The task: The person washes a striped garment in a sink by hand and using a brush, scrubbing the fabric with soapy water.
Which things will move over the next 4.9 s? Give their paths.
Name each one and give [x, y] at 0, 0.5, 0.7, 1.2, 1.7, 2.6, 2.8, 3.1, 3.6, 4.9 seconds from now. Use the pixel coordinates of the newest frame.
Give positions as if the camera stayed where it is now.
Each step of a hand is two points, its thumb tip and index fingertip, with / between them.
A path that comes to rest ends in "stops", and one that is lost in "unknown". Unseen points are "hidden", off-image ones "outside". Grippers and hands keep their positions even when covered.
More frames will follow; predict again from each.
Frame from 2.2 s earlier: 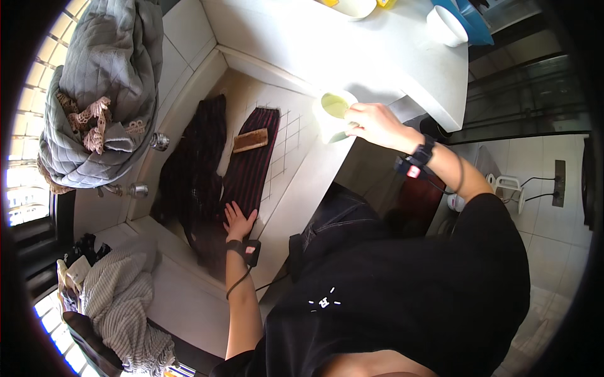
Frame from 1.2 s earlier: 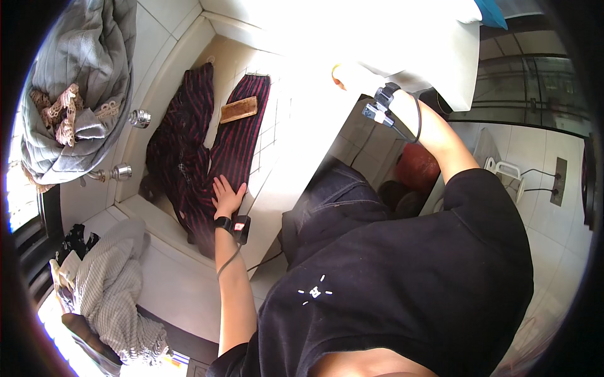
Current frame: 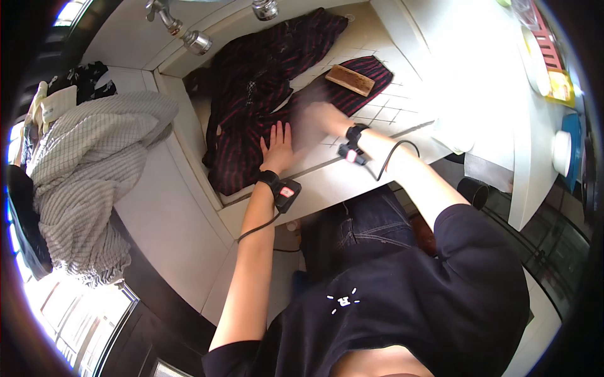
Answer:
wooden scrub brush: [350, 80] [350, 80] [350, 80] [350, 80] [350, 80] [350, 80] [350, 80] [349, 38] [332, 72] [370, 55]
right hand: [314, 117]/[314, 114] [331, 91]/[330, 89] [320, 105]/[320, 93] [310, 107]/[312, 84] [325, 91]/[334, 72] [326, 110]/[318, 91] [368, 69]/[365, 53] [352, 53]/[346, 30] [333, 70]/[328, 68] [369, 61]/[364, 49]

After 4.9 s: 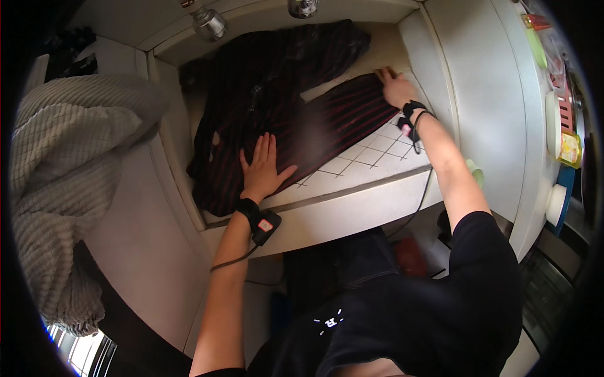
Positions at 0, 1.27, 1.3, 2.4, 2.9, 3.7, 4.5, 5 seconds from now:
wooden scrub brush: [389, 79] [346, 110] [320, 124] [382, 81] [387, 78] [308, 129] [396, 74] [365, 54]
right hand: [381, 84]/[377, 69] [360, 114]/[347, 95] [339, 132]/[322, 114] [376, 89]/[372, 74] [374, 83]/[369, 64] [323, 134]/[307, 115] [393, 65]/[393, 71] [363, 56]/[377, 50]

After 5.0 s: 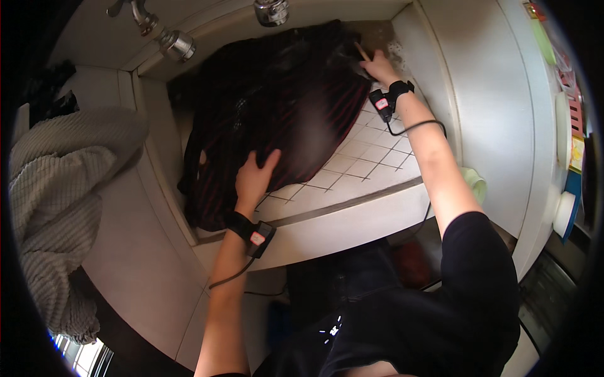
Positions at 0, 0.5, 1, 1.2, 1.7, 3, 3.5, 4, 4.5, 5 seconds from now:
dark red-striped garment: [269, 118] [264, 118] [263, 121] [263, 119] [254, 128] [259, 107] [260, 104] [261, 104] [279, 128] [284, 123]
wooden scrub brush: [363, 57] [293, 154] [308, 97] [312, 110] [375, 71] [403, 42] [406, 35] [414, 23] [361, 72] [404, 80]
left hand: [272, 155]/[257, 152] [280, 169]/[267, 179] [284, 174]/[273, 180] [286, 179]/[275, 184] [267, 198]/[254, 187] [254, 161]/[261, 145] [254, 169]/[251, 152] [190, 201]/[197, 195] [271, 189]/[266, 168] [299, 193]/[299, 168]
right hand: [361, 59]/[376, 52] [305, 136]/[286, 127] [315, 112]/[303, 97] [316, 120]/[302, 110] [369, 68]/[373, 67] [397, 37]/[396, 36] [407, 28]/[400, 23] [412, 24]/[407, 20] [363, 87]/[371, 66] [399, 89]/[412, 71]

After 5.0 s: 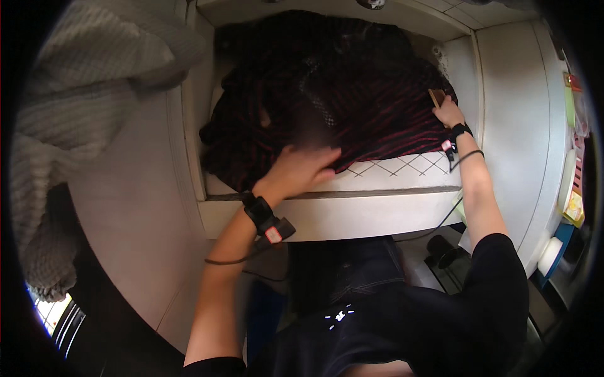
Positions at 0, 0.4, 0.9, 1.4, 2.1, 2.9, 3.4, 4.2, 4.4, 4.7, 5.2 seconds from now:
dark red-striped garment: [321, 104] [328, 107] [340, 100] [340, 100] [340, 100] [340, 100] [340, 100] [322, 102] [326, 106] [322, 102] [322, 102]
wooden scrub brush: [439, 100] [340, 134] [395, 72] [416, 69] [433, 108] stops
left hand: [330, 173]/[334, 149] [301, 166]/[272, 126] [296, 169]/[267, 126] unknown
right hand: [433, 107]/[447, 95] [353, 138]/[334, 120] [389, 89]/[386, 65] [411, 73]/[412, 57] [424, 119]/[437, 101] [470, 197]/[470, 193] [487, 195]/[489, 185] [348, 112]/[350, 110] [398, 93]/[400, 90] [333, 112]/[330, 109] [344, 118]/[337, 91]

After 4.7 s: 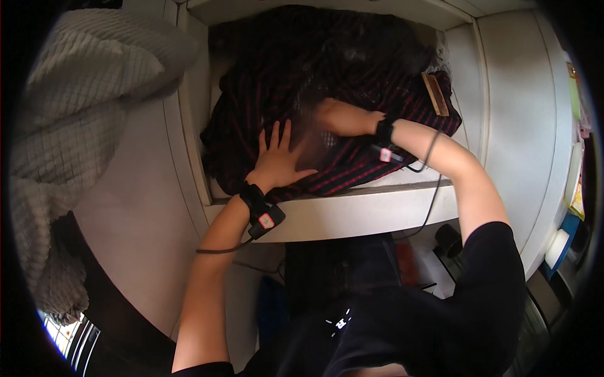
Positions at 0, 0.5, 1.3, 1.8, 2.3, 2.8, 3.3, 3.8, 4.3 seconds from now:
wooden scrub brush: [436, 94] [436, 94] [436, 94] [432, 80] [353, 90] [387, 55] [373, 94] [332, 109] [308, 102]
left hand: [311, 172]/[309, 135] [315, 173]/[311, 136] [312, 175]/[310, 138] [313, 172]/[310, 132] [320, 183]/[324, 154] [333, 172]/[335, 146] [373, 184]/[379, 156] [377, 194]/[384, 172] [377, 195]/[383, 172]
right hand: [333, 107]/[330, 105] [344, 113]/[336, 86] [316, 111]/[312, 85] [413, 84]/[422, 61] [360, 105]/[349, 87] [380, 63]/[376, 46] [382, 110]/[367, 99] [342, 122]/[322, 115] [324, 115]/[305, 105]

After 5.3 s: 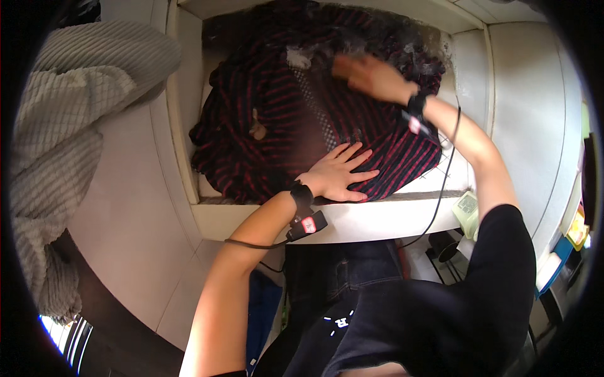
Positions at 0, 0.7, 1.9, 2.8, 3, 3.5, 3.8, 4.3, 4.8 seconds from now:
dark red-striped garment: [311, 104] [317, 99] [319, 103] [310, 84] stops
wooden scrub brush: [349, 70] [362, 139] [411, 100] [424, 58] [373, 71] [434, 70] [303, 122] [365, 75] [447, 87]
left hand: [365, 198]/[376, 171] [364, 197]/[374, 172] [337, 144]/[336, 111] [281, 79]/[259, 65] [311, 139]/[288, 99] [294, 162]/[266, 117] stops
right hand: [353, 89]/[338, 71] [364, 135]/[349, 119] [404, 109]/[409, 87] [411, 59]/[418, 44] [372, 95]/[358, 72] [423, 74]/[421, 54] [318, 113]/[302, 98] [364, 94]/[354, 75] [434, 91]/[436, 71]

